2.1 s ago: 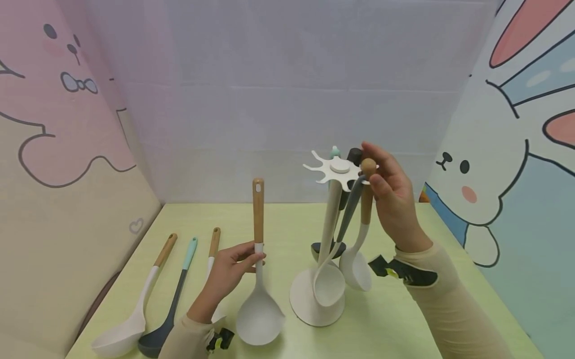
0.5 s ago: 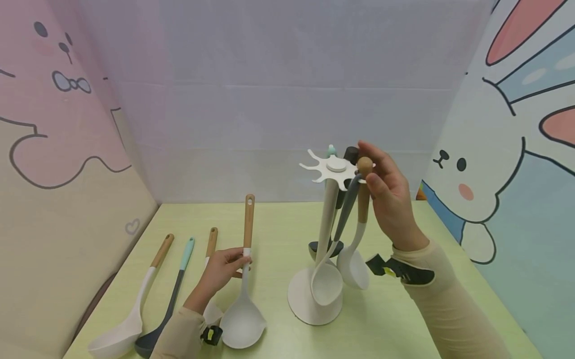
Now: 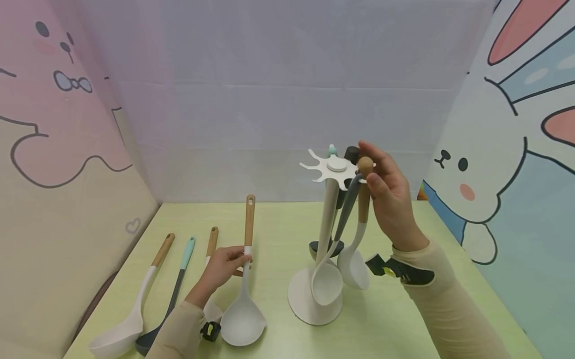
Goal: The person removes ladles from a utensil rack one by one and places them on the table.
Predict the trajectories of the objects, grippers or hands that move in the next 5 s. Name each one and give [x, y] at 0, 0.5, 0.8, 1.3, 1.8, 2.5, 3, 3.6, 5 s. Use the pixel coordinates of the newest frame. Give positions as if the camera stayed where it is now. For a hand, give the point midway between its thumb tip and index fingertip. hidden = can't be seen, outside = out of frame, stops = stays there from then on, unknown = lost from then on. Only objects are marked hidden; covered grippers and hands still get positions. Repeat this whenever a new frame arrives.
right hand: [362, 159] [361, 159] [361, 159] [361, 159] [361, 160] [362, 159] [362, 159] [362, 159] [343, 151]

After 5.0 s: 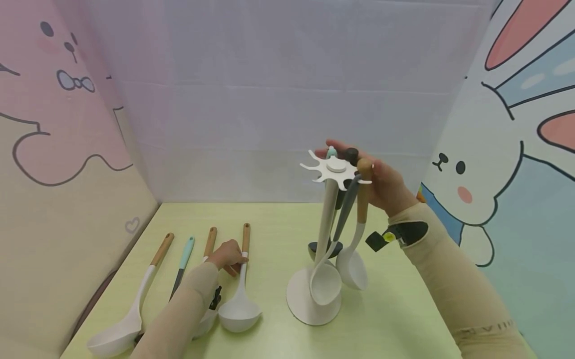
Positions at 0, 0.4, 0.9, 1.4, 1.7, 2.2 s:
left hand: [244, 264] [244, 264] [244, 264] [243, 264] [245, 243] [291, 219]
right hand: [343, 152] [342, 150] [344, 154] [348, 156] [350, 157] [354, 157]

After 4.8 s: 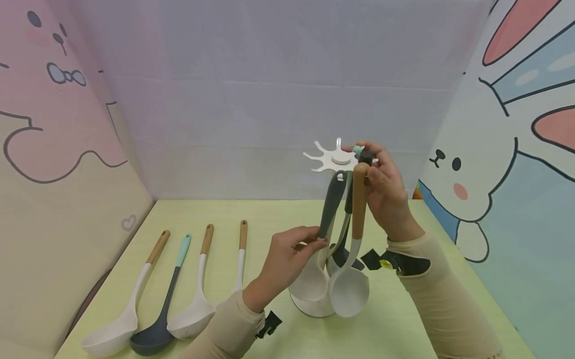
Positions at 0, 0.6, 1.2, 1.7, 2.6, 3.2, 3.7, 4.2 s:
white ladle with gray handle: [321, 239] [317, 244] [308, 250] [296, 249] [285, 246] [282, 251] [282, 253] [282, 258]
left hand: [326, 241] [324, 246] [313, 253] [301, 249] [289, 242] [285, 244] [285, 247] [285, 250]

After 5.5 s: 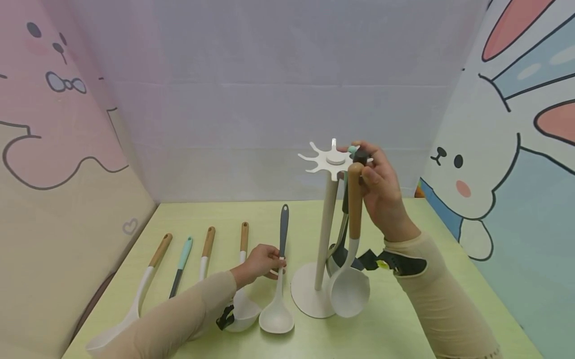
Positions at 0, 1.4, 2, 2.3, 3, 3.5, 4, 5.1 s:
left hand: [283, 264] [278, 265] [276, 267] [275, 268] [276, 268] [275, 267] [284, 221] [336, 165]
right hand: [356, 154] [356, 154] [356, 155] [357, 155] [354, 155] [353, 155] [353, 154] [369, 210]

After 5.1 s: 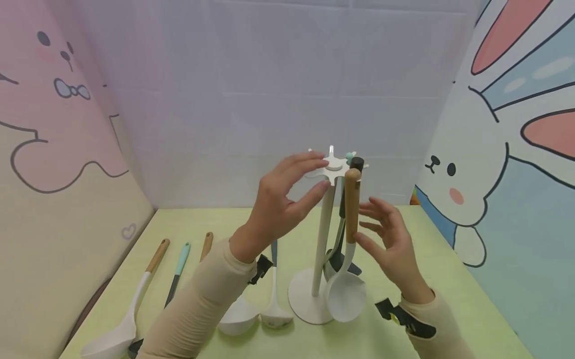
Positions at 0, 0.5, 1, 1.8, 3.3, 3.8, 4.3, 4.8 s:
white ladle with thick rounded wooden handle: [351, 245] [350, 246] [351, 245] [349, 241] [354, 246] [362, 248] [369, 247] [370, 248]
left hand: [325, 174] [334, 185] [334, 184] [334, 185] [319, 182] [314, 180] [309, 179] [305, 179]
right hand: [359, 217] [339, 255] [338, 258] [336, 256] [340, 261] [347, 263] [357, 260] [359, 257]

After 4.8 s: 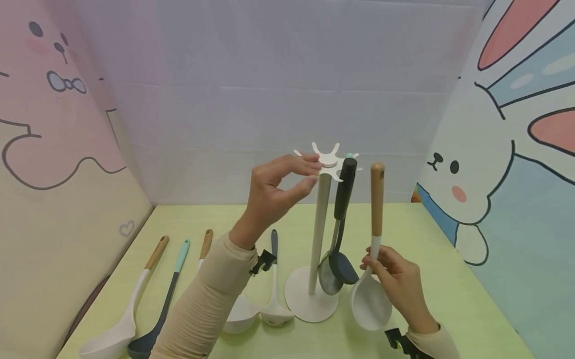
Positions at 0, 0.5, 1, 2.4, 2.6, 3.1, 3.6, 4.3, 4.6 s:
white ladle with thick rounded wooden handle: [376, 247] [373, 250] [372, 253] [359, 270] [359, 270] [358, 271] [357, 273] stops
white rotating utensil rack: [318, 231] [315, 231] [314, 232] [305, 234] [305, 234] [306, 234] [306, 234] [307, 235] hidden
left hand: [313, 177] [307, 176] [304, 175] [296, 178] stops
right hand: [364, 257] [363, 256] [362, 256] [352, 267] [351, 266] [352, 266] [349, 268] stops

